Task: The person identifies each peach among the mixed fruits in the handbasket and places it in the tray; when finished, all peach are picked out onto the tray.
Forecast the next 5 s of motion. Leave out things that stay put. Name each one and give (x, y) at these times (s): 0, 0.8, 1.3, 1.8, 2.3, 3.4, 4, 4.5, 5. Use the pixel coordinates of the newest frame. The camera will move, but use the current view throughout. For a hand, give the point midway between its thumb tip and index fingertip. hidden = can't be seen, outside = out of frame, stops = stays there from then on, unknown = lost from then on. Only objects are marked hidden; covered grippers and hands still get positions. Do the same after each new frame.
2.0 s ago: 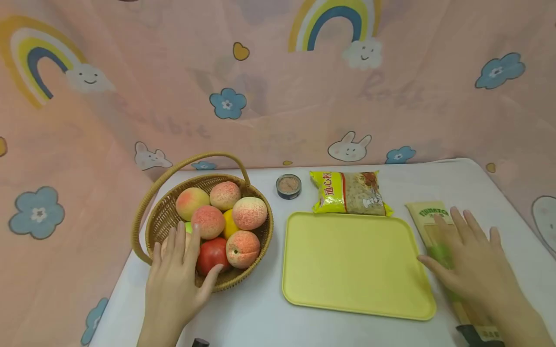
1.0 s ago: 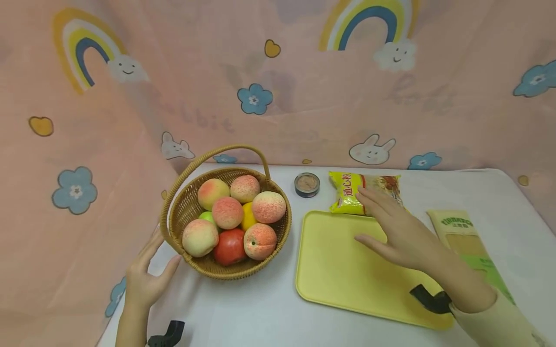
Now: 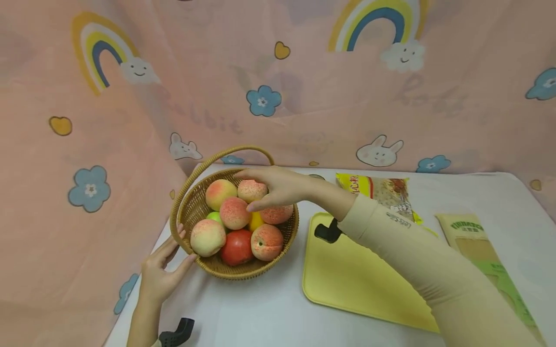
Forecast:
small pink speckled peach: (235, 213) (235, 213) (235, 212) (232, 209) (247, 200) (337, 218) (334, 226) stops
right hand: (249, 192) (241, 205) (241, 212) (239, 207) (255, 196) (346, 215) (341, 223) (340, 226) (342, 221)

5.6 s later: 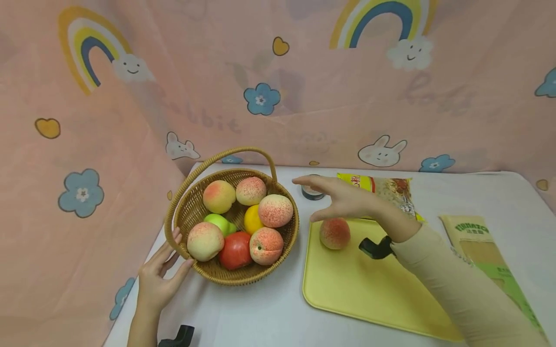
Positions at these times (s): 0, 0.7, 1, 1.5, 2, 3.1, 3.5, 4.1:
pink and cream speckled peach: (276, 211) (276, 211) (275, 212) (275, 211) (279, 204) (380, 223) (380, 232) (378, 236)
right hand: (308, 200) (280, 207) (280, 209) (280, 210) (286, 203) (391, 220) (390, 228) (387, 233)

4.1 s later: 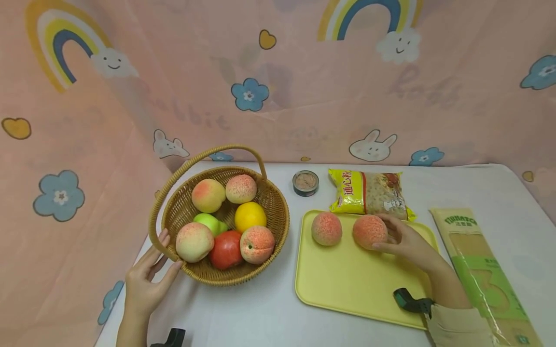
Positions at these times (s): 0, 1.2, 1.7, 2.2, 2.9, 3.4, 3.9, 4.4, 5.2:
yellow peach with red blush: (208, 196) (208, 196) (208, 196) (208, 196) (208, 194) (207, 194) (207, 195) (201, 190) (222, 192)
right hand: (379, 228) (340, 208) (265, 189) (224, 183) (215, 186) (214, 189) (213, 192) (209, 187) (229, 189)

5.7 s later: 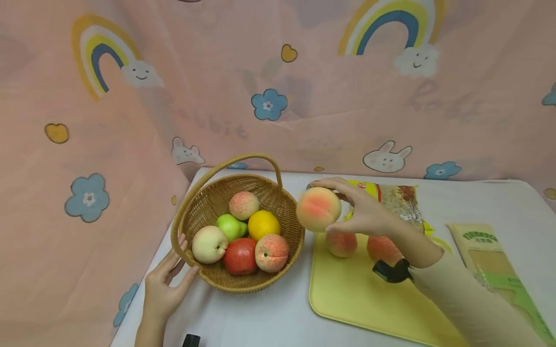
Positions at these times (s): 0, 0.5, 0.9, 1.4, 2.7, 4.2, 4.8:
yellow peach with red blush: (319, 209) (388, 235) (431, 236) (434, 249) (436, 254) stops
right hand: (326, 207) (398, 232) (438, 233) (442, 245) (438, 234) (240, 191) (243, 202)

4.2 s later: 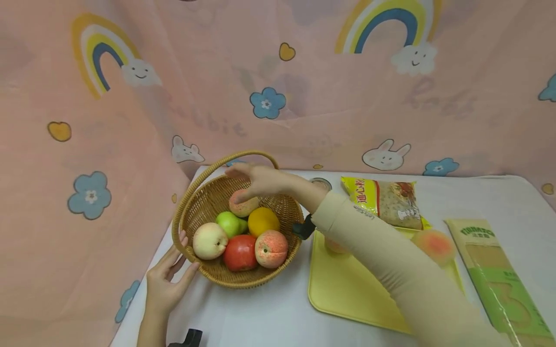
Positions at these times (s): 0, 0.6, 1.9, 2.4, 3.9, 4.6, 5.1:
pale pink mottled peach: (243, 202) (241, 203) (234, 200) (280, 208) (339, 278) stops
right hand: (239, 187) (242, 199) (241, 198) (288, 206) (346, 275) (348, 274) (346, 253)

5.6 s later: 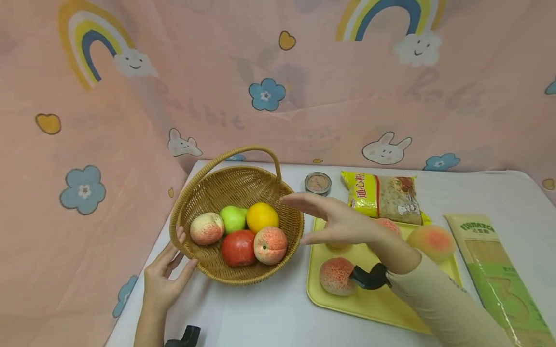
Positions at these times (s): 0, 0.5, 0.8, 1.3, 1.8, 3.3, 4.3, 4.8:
cream peach with pink tip: (207, 228) (207, 228) (207, 228) (208, 230) (208, 230) (230, 211) (366, 242) (388, 268)
right hand: (299, 219) (240, 203) (215, 212) (211, 223) (212, 228) (239, 209) (375, 241) (396, 265)

